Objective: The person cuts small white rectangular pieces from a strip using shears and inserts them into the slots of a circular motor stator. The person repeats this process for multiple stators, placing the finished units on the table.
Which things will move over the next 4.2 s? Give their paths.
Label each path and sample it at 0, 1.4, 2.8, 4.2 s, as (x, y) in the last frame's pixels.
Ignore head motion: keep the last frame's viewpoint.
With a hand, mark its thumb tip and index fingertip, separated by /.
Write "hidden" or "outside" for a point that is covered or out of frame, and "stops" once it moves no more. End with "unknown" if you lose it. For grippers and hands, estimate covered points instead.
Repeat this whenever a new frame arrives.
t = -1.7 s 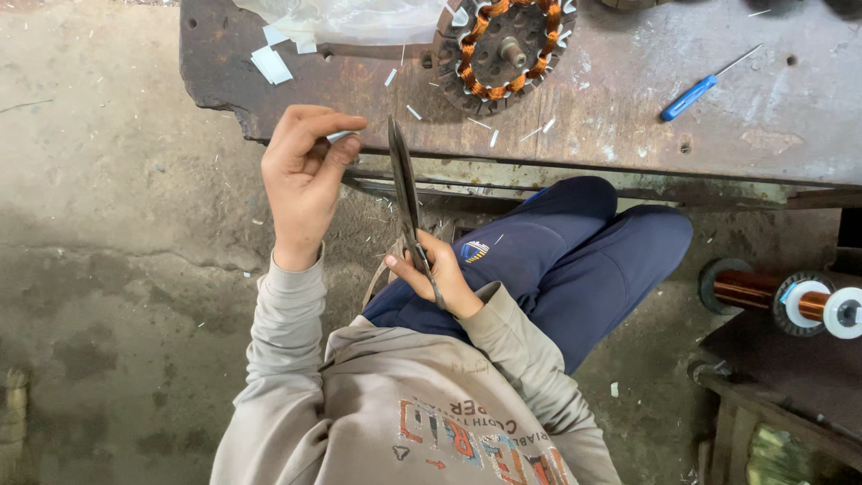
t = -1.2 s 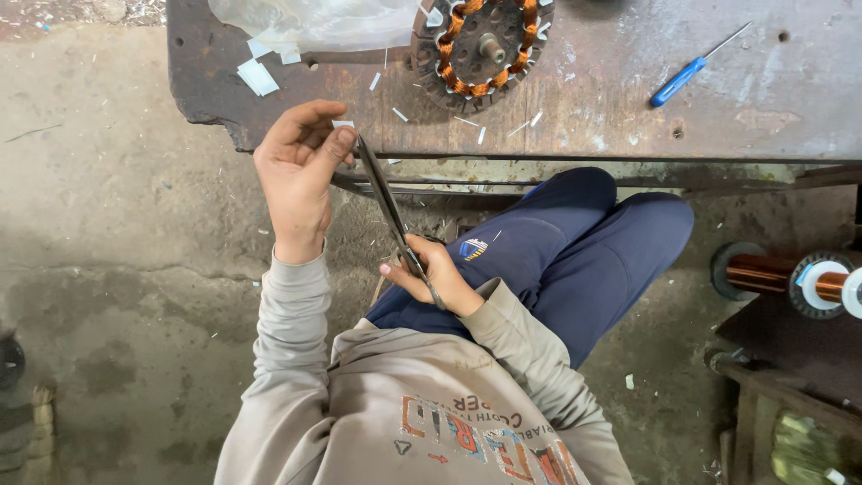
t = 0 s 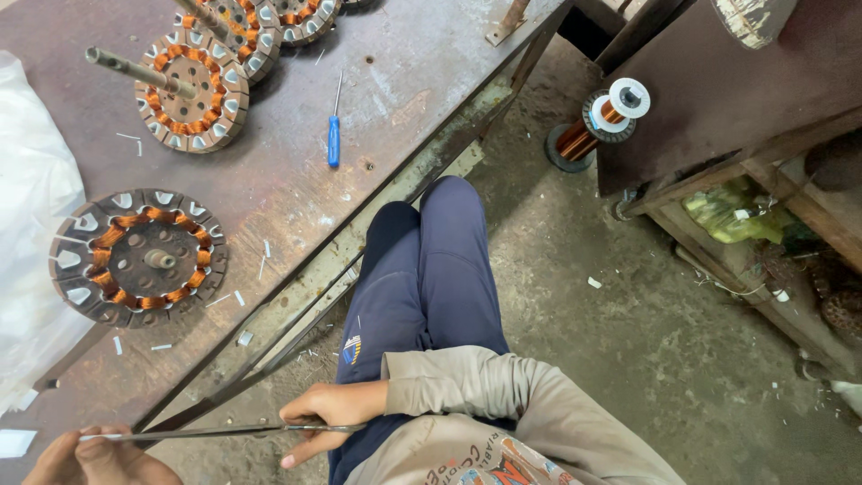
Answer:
large metal shears: (242, 430) (257, 417) (283, 408) (285, 413)
small white insulation piece: (92, 436) (113, 454) (131, 441) (90, 461)
left hand: (87, 440)/(86, 438) (97, 467)/(88, 472) (128, 444)/(121, 420) (91, 470)/(54, 468)
right hand: (291, 466)/(320, 427) (291, 449)/(321, 418) (301, 447)/(307, 427) (318, 441)/(333, 402)

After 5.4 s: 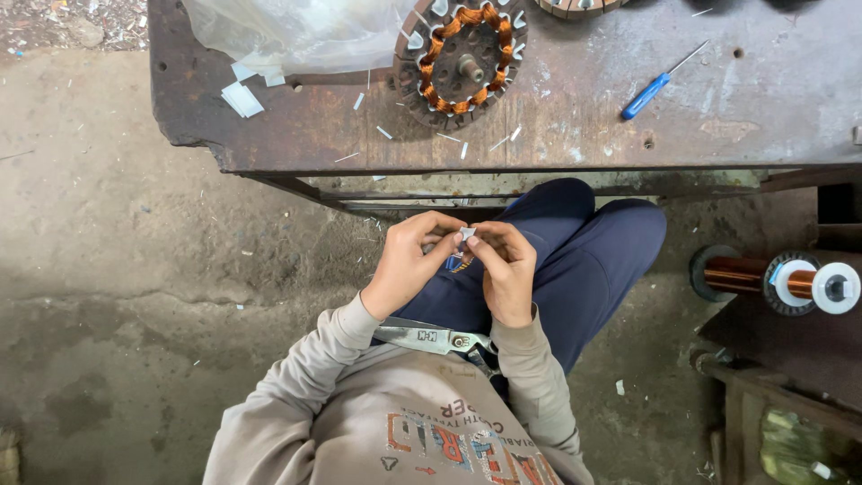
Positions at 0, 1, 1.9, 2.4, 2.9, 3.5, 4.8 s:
copper-wound motor stator: (461, 61) (461, 61) (459, 45) (479, 83) (485, 80) (482, 79) (472, 105)
small white insulation piece: (466, 234) (449, 254) (409, 73) (478, 100) (504, 75) (484, 87) (482, 109)
left hand: (457, 236)/(460, 226) (443, 247)/(428, 245) (413, 108)/(407, 71) (470, 118)/(475, 60) (471, 109)/(481, 50) (475, 107)/(480, 50) (484, 124)/(466, 76)
right hand: (475, 241)/(477, 230) (448, 265)/(453, 246) (418, 90)/(418, 74) (491, 89)/(506, 74) (492, 90)/(513, 83) (510, 90)/(507, 72) (486, 106)/(514, 65)

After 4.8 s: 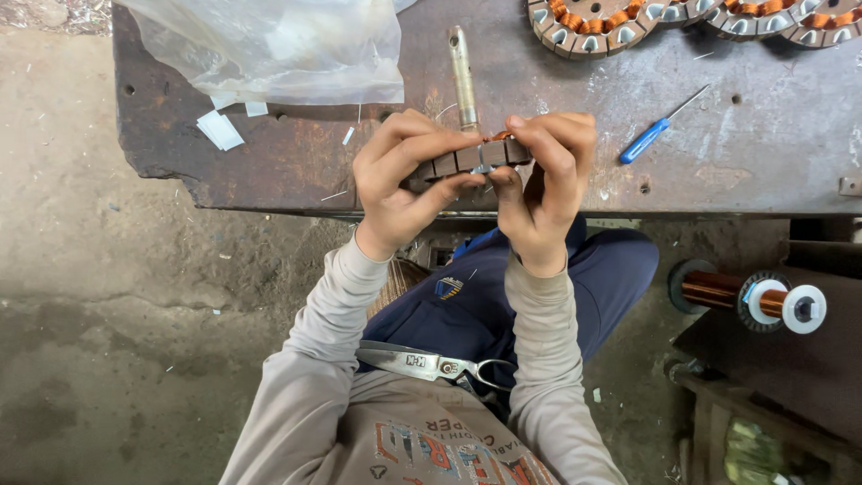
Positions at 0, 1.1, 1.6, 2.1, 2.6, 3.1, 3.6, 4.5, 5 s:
large metal shears: (435, 365) (435, 365) (435, 365) (435, 365) (435, 365) (435, 365) (435, 365) (432, 369) (309, 297)
copper-wound motor stator: (470, 159) (477, 180) (462, 124) (459, 111) (460, 110) (460, 132) stops
small white insulation piece: (256, 108) (256, 108) (256, 108) (256, 108) (256, 108) (256, 108) (256, 108) (302, 200) (218, 192)
left hand: (482, 183)/(465, 135) (483, 219)/(490, 190) (449, 137)/(446, 97) (408, 91)/(416, 44) (405, 118)/(377, 76) (302, 118)/(304, 111) (326, 186)/(291, 146) (306, 229)/(324, 220) (236, 201)/(216, 182)
right hand: (485, 165)/(517, 125) (490, 225)/(511, 178) (494, 125)/(519, 78) (492, 138)/(537, 72) (484, 151)/(511, 98) (522, 160)/(543, 122) (503, 244)/(506, 219) (483, 399)/(485, 373) (351, 374)/(378, 327)

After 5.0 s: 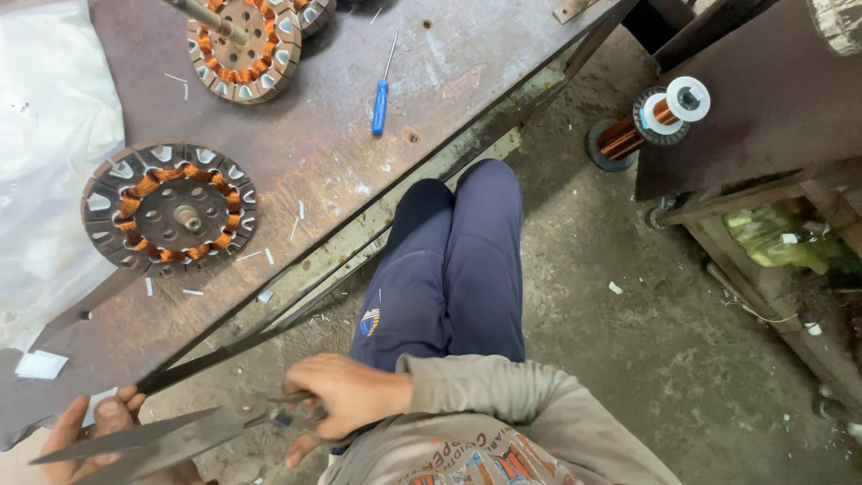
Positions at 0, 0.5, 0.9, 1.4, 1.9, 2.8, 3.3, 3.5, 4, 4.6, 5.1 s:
large metal shears: (222, 426) (241, 381) (269, 358) (290, 370) (297, 371) (290, 373) (253, 378) (253, 367) (252, 358) (244, 349) (274, 347)
small white insulation piece: (100, 404) (178, 376) (200, 350) (215, 368) (224, 366) (232, 367) (196, 380) (195, 372) (191, 368) (159, 368) (154, 364)
left hand: (105, 401)/(79, 400) (180, 397)/(163, 391) (199, 369)/(175, 361) (209, 381)/(196, 371) (214, 380)/(205, 373) (224, 383)/(213, 371) (199, 389)/(184, 386) (189, 381)/(176, 367) (192, 375)/(185, 383) (175, 366)/(155, 364) (157, 362)/(139, 359)
right hand: (301, 458)/(299, 401) (288, 435)/(299, 390) (289, 389)/(306, 368) (286, 407)/(310, 384) (299, 395)/(308, 384) (288, 414)/(308, 378) (267, 415)/(305, 385) (275, 408)/(317, 376) (282, 398)/(318, 370) (274, 392)/(311, 363) (286, 398)/(303, 385)

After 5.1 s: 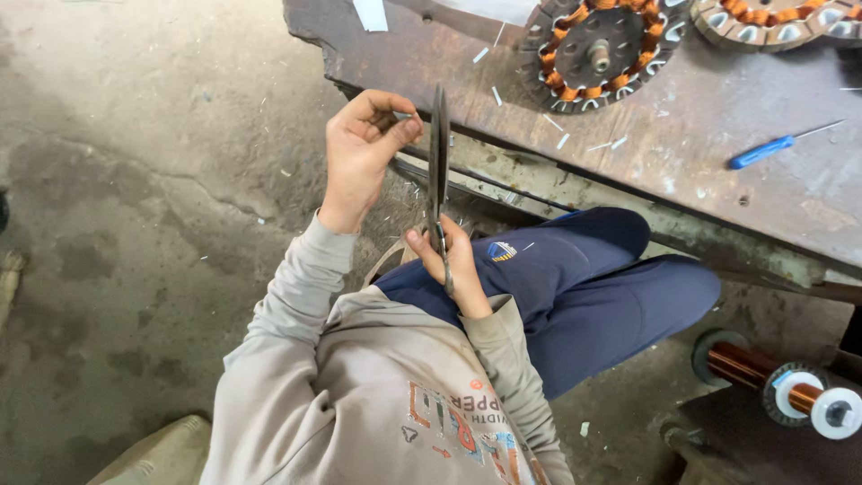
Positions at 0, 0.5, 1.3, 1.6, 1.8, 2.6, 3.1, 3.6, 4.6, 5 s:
large metal shears: (438, 195) (440, 212) (443, 211) (436, 207) (434, 211) (442, 217) (440, 216) (502, 307) (514, 283) (514, 283)
small white insulation piece: (403, 117) (432, 117) (425, 112) (437, 116) (423, 105) (451, 134) (415, 121) (553, 247) (563, 235) (551, 223)
left hand: (415, 122)/(409, 104) (428, 119)/(423, 96) (429, 121)/(420, 87) (433, 120)/(425, 97) (424, 104)/(408, 82) (444, 135)/(437, 117) (407, 109)/(409, 98) (544, 263)/(548, 253) (556, 230)/(551, 230) (543, 218)/(531, 207)
right hand: (408, 235)/(423, 242) (416, 251)/(436, 254) (417, 244)/(435, 252) (414, 248)/(430, 251) (413, 256)/(429, 253) (416, 246)/(440, 261) (428, 254)/(462, 266) (522, 367)/(534, 338) (576, 237)/(573, 229) (554, 224)/(556, 213)

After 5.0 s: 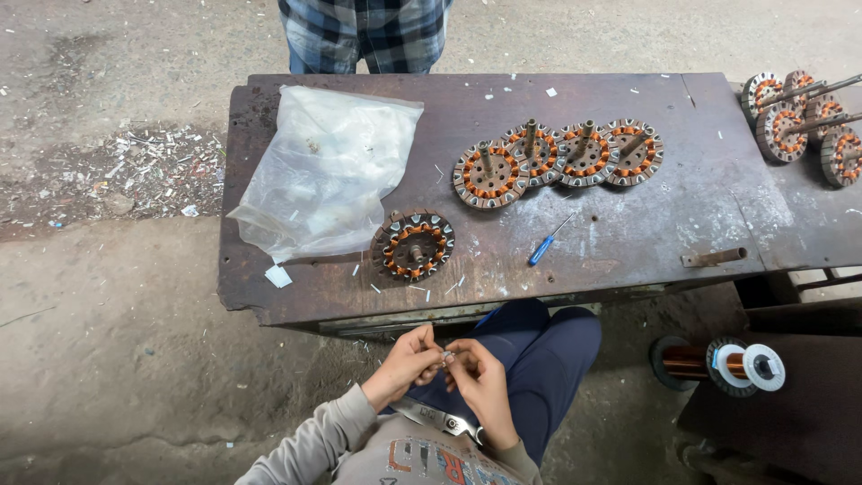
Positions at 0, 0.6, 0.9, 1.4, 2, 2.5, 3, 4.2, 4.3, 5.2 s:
copper-wound motor stator: (414, 247) (414, 247) (405, 245) (418, 244) (438, 250) (441, 253) (437, 250) (430, 261) (431, 261) (406, 238)
small white insulation piece: (447, 357) (424, 273) (397, 229) hidden hidden (443, 246) hidden (429, 261) hidden hidden
left hand: (442, 356)/(430, 352) (365, 257)/(342, 234) (399, 251)/(384, 219) (402, 259)/(398, 237) (426, 266)/(429, 237) (419, 266)/(433, 232) (423, 264)/(433, 231) (423, 263)/(418, 241) (424, 269)/(421, 245) (392, 241)/(381, 222)
right hand: (447, 358)/(446, 349) (426, 279)/(433, 276) (399, 234)/(405, 229) (405, 246)/(406, 238) (444, 249)/(455, 244) (445, 260)/(447, 249) (446, 253)/(445, 247) (437, 258)/(435, 239) (435, 260)/(437, 244) (407, 228)/(394, 208)

